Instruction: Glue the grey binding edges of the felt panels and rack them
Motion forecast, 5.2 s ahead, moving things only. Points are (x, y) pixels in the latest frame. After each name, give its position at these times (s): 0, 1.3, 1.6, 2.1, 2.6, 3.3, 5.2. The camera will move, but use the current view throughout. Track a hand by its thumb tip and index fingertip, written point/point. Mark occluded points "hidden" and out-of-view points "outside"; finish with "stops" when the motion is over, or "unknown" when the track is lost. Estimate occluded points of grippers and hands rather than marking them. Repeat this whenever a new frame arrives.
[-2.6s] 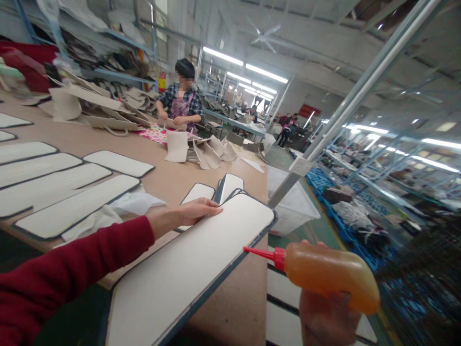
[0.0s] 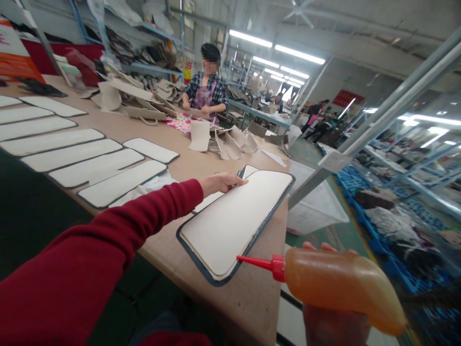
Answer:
amber glue bottle with red nozzle: (337, 283) (385, 297) (388, 296) (380, 294) (363, 293) (327, 288) (304, 254)
white felt panel with grey binding: (238, 217) (244, 197) (238, 208) (238, 208) (239, 204) (236, 199) (241, 199)
left hand: (251, 185)/(246, 185) (220, 177)/(226, 173) (211, 183)/(216, 178) (213, 181)/(217, 175) (213, 180)/(215, 175) (210, 179)/(211, 173) (219, 177)/(218, 172)
right hand: (362, 288)/(352, 256) (416, 329)/(402, 289) (422, 319)/(411, 287) (397, 307)/(404, 286) (373, 306)/(386, 287) (338, 301)/(353, 283) (314, 263)/(318, 249)

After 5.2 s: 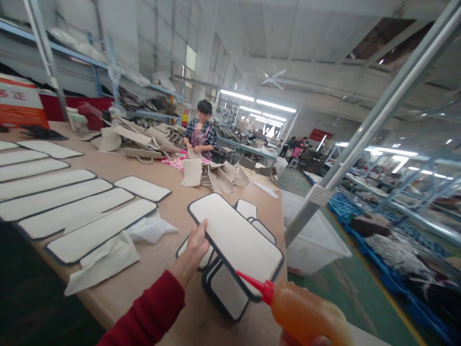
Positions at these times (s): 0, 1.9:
amber glue bottle with red nozzle: (308, 316) outside
right hand: (321, 330)/(322, 307) outside

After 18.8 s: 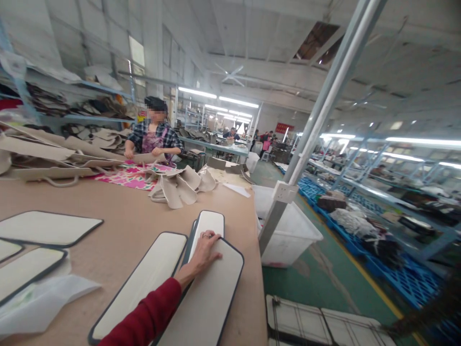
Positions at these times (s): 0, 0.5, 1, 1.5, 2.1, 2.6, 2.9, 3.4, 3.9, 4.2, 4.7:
white felt panel with grey binding: (205, 300) outside outside outside hidden hidden hidden hidden hidden hidden outside
left hand: (219, 254)/(222, 237) (200, 300)/(202, 286) outside outside unknown

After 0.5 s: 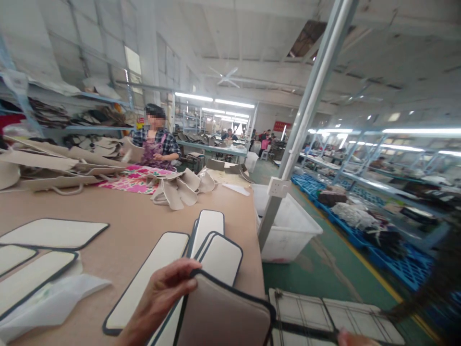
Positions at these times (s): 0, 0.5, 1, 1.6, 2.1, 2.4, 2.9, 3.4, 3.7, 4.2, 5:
white felt panel with grey binding: (223, 319) outside outside outside hidden hidden outside outside outside outside outside
left hand: (198, 280)/(200, 270) (211, 345)/(215, 334) outside outside outside outside outside outside outside outside outside

